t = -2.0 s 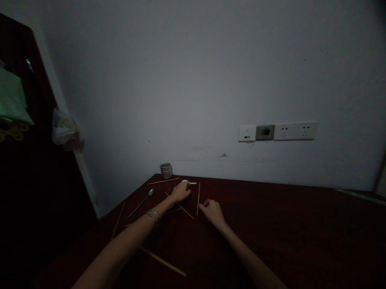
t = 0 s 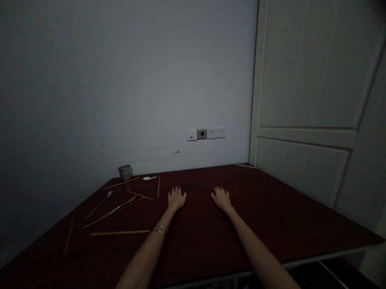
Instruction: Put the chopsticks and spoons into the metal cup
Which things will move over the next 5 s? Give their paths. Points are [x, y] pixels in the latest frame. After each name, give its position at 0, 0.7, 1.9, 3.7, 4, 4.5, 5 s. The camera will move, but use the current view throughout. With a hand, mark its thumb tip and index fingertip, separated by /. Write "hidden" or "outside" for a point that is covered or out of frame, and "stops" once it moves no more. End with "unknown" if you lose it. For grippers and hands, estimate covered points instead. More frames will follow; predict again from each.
wooden chopstick: [114, 212] [114, 212] [114, 212] [114, 212] [114, 212] [114, 212] [123, 207]
right hand: [213, 193]/[213, 189] [213, 194]/[213, 190] [213, 195]/[213, 190] [193, 200]/[191, 198] [165, 204]/[162, 205] [137, 224]/[134, 222] [125, 233]/[126, 231]

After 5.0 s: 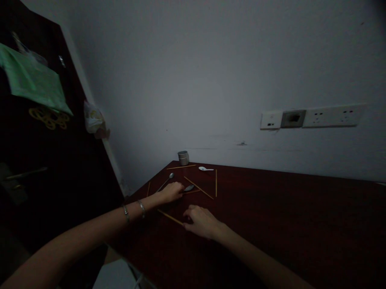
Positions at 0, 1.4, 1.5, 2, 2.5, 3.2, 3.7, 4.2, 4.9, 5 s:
wooden chopstick: [182, 193] [184, 188] [188, 184] [234, 179] [263, 195] [263, 203] [259, 204] [258, 205] [250, 212] [247, 214]
wooden chopstick: [182, 224] [188, 215] [198, 204] [256, 190] [269, 197] [267, 202] [262, 204] [261, 204] [253, 211] [250, 213]
left hand: [181, 195]/[182, 194] [186, 188]/[186, 188] [190, 181]/[190, 181] [237, 172]/[234, 173] [263, 183]/[261, 185] [266, 188]/[264, 190] [264, 190]/[260, 191] [264, 190]/[261, 193] [256, 195]/[253, 199] [254, 199]/[251, 202]
right hand: [185, 226]/[185, 222] [200, 218]/[197, 220] [210, 211]/[207, 210] [254, 188]/[255, 189] [266, 193]/[268, 194] [265, 197]/[266, 198] [260, 197]/[260, 200] [258, 201]/[257, 203] [253, 208]/[255, 213] [254, 207]/[256, 212]

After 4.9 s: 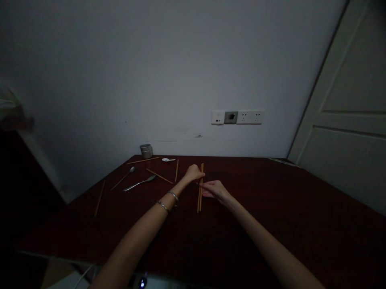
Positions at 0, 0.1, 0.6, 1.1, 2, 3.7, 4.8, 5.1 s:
wooden chopstick: [200, 189] [198, 191] [190, 198] [190, 199] [192, 202] [193, 198] stops
wooden chopstick: [201, 188] [199, 190] [192, 197] [192, 198] [195, 201] [195, 196] stops
wooden chopstick: [160, 176] [160, 176] [160, 176] [160, 176] [160, 176] [163, 180] [170, 163] [197, 173]
wooden chopstick: [177, 170] [177, 170] [177, 170] [177, 170] [177, 170] [177, 172] [200, 161] [209, 167]
left hand: [204, 175]/[202, 179] [202, 178]/[200, 181] [197, 186]/[195, 181] [197, 185]/[195, 182] [198, 186]/[195, 189] [152, 172]/[150, 174] [164, 150]/[162, 153] [193, 153]/[190, 158]
right hand: [200, 184]/[202, 187] [201, 183]/[203, 187] [206, 181]/[206, 184] [209, 180]/[208, 183] [207, 182]/[207, 185] [174, 169]/[177, 169] [198, 156]/[199, 163] [206, 161]/[205, 167]

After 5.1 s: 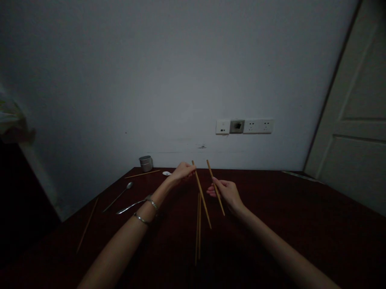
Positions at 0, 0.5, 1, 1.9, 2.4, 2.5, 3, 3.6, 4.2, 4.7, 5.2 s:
wooden chopstick: [201, 194] [216, 205] [213, 201] [211, 207] [208, 220] [208, 224] [208, 230] [206, 230] [205, 230] [204, 222] [204, 222]
wooden chopstick: [216, 187] [221, 197] [215, 198] [212, 204] [211, 219] [212, 223] [211, 227] [208, 227] [208, 227] [207, 220] [207, 220]
left hand: [196, 169]/[194, 174] [210, 177]/[208, 184] [209, 176]/[208, 183] [210, 185]/[207, 190] [211, 199]/[208, 203] [212, 202]/[209, 205] [209, 206]/[207, 208] [209, 206]/[207, 206] [208, 206]/[206, 207] [200, 174]/[195, 183] [164, 176]/[164, 180]
right hand: [212, 178]/[211, 186] [216, 187]/[215, 193] [212, 192]/[211, 195] [209, 200]/[210, 201] [224, 191]/[223, 196] [228, 191]/[227, 195] [222, 196]/[222, 199] [209, 218]/[211, 220] [208, 217]/[212, 220] [220, 195]/[222, 202] [218, 200]/[218, 204]

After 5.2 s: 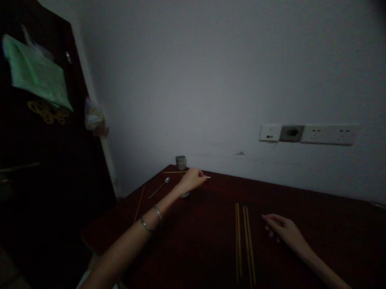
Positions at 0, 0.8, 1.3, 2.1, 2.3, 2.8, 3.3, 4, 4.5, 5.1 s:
reddish-brown wooden chopstick: [139, 206] [139, 206] [138, 208] [138, 210] [138, 209] [162, 186] [229, 194] [253, 200] [245, 192] [248, 194]
light wooden chopstick: [177, 172] [177, 172] [177, 172] [178, 172] [178, 171] [209, 164] [237, 189] [260, 196] [269, 189] [281, 186]
left hand: [205, 177]/[203, 182] [143, 199]/[137, 202] [143, 202]/[137, 206] [142, 203]/[138, 206] [142, 202]/[138, 206] [164, 179]/[162, 184] [229, 184]/[226, 191] [253, 190]/[251, 198] [248, 186]/[245, 189] [253, 187]/[248, 189]
right hand: [264, 217]/[262, 221] [199, 176]/[197, 174] [189, 170]/[187, 171] [184, 171]/[183, 173] [186, 170]/[184, 172] [210, 173]/[210, 171] [237, 195]/[236, 193] [259, 202]/[255, 201] [269, 195]/[267, 193] [282, 189]/[276, 188]

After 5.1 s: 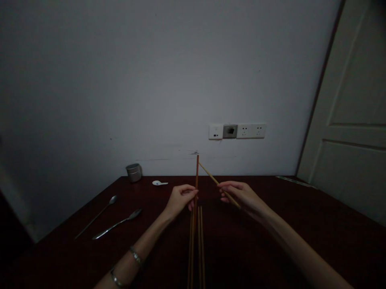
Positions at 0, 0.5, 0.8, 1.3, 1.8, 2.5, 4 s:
reddish-brown wooden chopstick: [196, 199] [199, 196] [205, 200] [215, 220] [216, 225] [214, 243] [214, 249]
light wooden chopstick: [220, 185] [227, 179] [233, 200] [219, 220] [218, 226] [216, 243] [216, 251]
left hand: [199, 191]/[197, 193] [201, 190]/[201, 193] [207, 194]/[206, 197] [219, 208]/[218, 214] [217, 215]/[216, 221] [188, 194]/[187, 201] [184, 204]/[184, 208]
right hand: [222, 187]/[218, 187] [227, 184]/[224, 180] [231, 176]/[226, 174] [217, 191]/[216, 191] [214, 195]/[213, 196] [205, 212]/[210, 214] [209, 223]/[212, 217]

